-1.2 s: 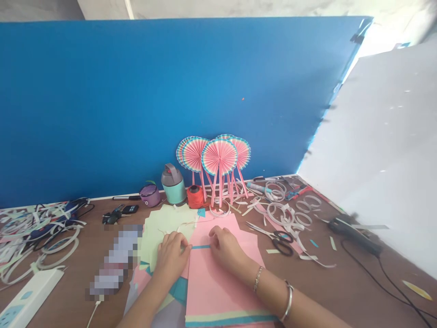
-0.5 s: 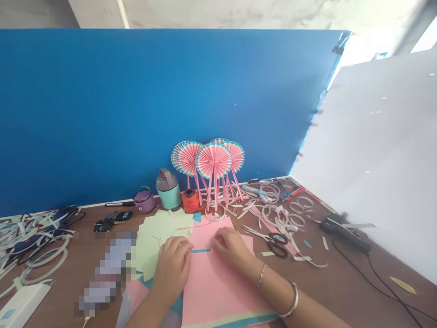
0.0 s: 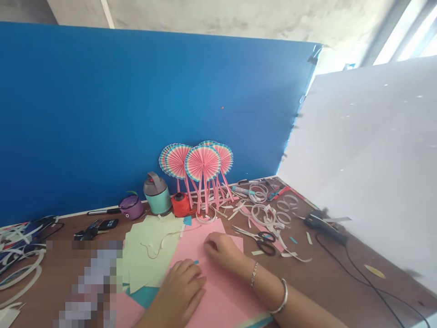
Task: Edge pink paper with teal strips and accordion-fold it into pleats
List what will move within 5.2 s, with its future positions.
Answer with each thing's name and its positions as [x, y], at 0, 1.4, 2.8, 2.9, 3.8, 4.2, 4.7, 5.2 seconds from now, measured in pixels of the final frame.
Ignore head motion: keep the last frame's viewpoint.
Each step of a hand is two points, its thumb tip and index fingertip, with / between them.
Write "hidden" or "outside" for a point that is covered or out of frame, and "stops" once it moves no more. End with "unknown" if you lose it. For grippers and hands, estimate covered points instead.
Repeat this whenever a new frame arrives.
pink paper sheet with teal edging: [218, 293] [213, 303] stops
long pale green paper strip: hidden [199, 254] [196, 267] stops
left hand: [202, 288]/[207, 287] [179, 262]/[188, 250] [169, 273]/[167, 279] [168, 275]/[166, 279] [161, 277]/[166, 282] stops
right hand: [211, 247]/[206, 250] [212, 256]/[215, 258] [229, 256]/[231, 259] [229, 256]/[231, 260] stops

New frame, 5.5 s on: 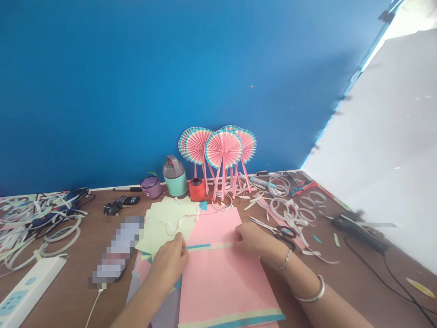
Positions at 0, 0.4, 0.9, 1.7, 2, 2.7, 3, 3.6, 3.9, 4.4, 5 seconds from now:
long pale green paper strip: [211, 247] [211, 247] [211, 247] [214, 244] [215, 242] [222, 246] [218, 251] [216, 252] [171, 269] stops
left hand: [179, 251]/[184, 253] [178, 252]/[183, 252] [178, 250]/[179, 252] [207, 261]/[215, 252] [203, 261]/[215, 251] [196, 274]/[224, 260] [206, 270]/[220, 272] [205, 269]/[220, 261] [206, 270]/[224, 257] [216, 258]/[219, 259] [211, 255]/[213, 265]
right hand: [242, 247]/[242, 248] [242, 246]/[239, 244] [243, 241]/[246, 236] [241, 238]/[249, 239] [253, 210]/[250, 215] [246, 212]/[244, 215] [230, 228]/[229, 235] [237, 237]/[229, 240] [230, 250]/[222, 250] [228, 254]/[216, 252] [228, 251]/[227, 253]

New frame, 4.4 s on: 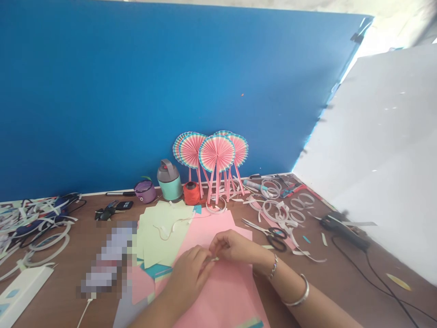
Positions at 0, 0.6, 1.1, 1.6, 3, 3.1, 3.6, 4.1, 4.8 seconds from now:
left hand: [210, 261]/[213, 262] [205, 259]/[207, 269] [213, 266]/[214, 256] [211, 262]/[211, 268] [201, 272]/[210, 272] [200, 273]/[210, 273] [203, 271]/[211, 271] stops
right hand: [222, 257]/[210, 255] [221, 253]/[221, 256] [226, 215]/[227, 216] [229, 212]/[229, 215] [241, 229]/[236, 231] [238, 228]/[233, 228] [225, 231]/[222, 230] [224, 230]/[221, 231] [222, 240]/[215, 242]

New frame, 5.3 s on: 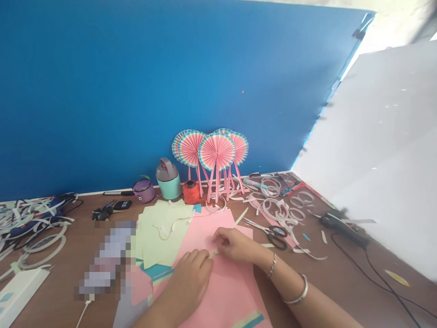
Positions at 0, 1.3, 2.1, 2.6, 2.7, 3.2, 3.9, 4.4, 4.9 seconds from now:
left hand: [206, 269]/[213, 270] [211, 270]/[218, 256] [209, 270]/[215, 255] [208, 270]/[215, 255] [208, 270]/[215, 254] [207, 271]/[212, 258] [207, 271]/[213, 256] [204, 271]/[213, 260] [208, 270]/[212, 276]
right hand: [224, 249]/[214, 244] [224, 250]/[213, 244] [233, 245]/[225, 244] [235, 246]/[227, 245] [234, 246]/[228, 245] [234, 245]/[236, 251] [234, 246]/[235, 250] [245, 213]/[237, 209] [245, 209]/[243, 208]

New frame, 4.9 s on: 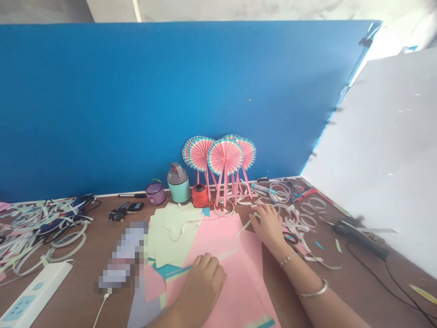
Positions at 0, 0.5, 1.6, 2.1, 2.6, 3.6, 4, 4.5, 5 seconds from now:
short pale green paper strip: [242, 229] [256, 222] stops
teal paper square: [206, 211] [206, 212] [217, 182] [206, 218] [198, 216] [205, 222] [221, 249] [209, 228] [191, 216]
black-handled scissors: [287, 239] [287, 239] [287, 239] [287, 239] [268, 232] [259, 226] [250, 225] [245, 229] [239, 238]
left hand: [217, 273]/[221, 280] [221, 275]/[226, 271] [214, 263]/[220, 255] [198, 222]/[198, 219] [179, 222]/[173, 219] [184, 222]/[183, 217] [200, 231]/[206, 223] [201, 230]/[200, 224] [179, 220]/[179, 216]
right hand: [254, 214]/[252, 213] [218, 218]/[213, 221] [242, 191]/[238, 190] [249, 214]/[247, 219] [285, 240]/[271, 228] [251, 223]/[248, 217] [239, 228]/[243, 223] [237, 232]/[239, 227] [234, 247]/[236, 244]

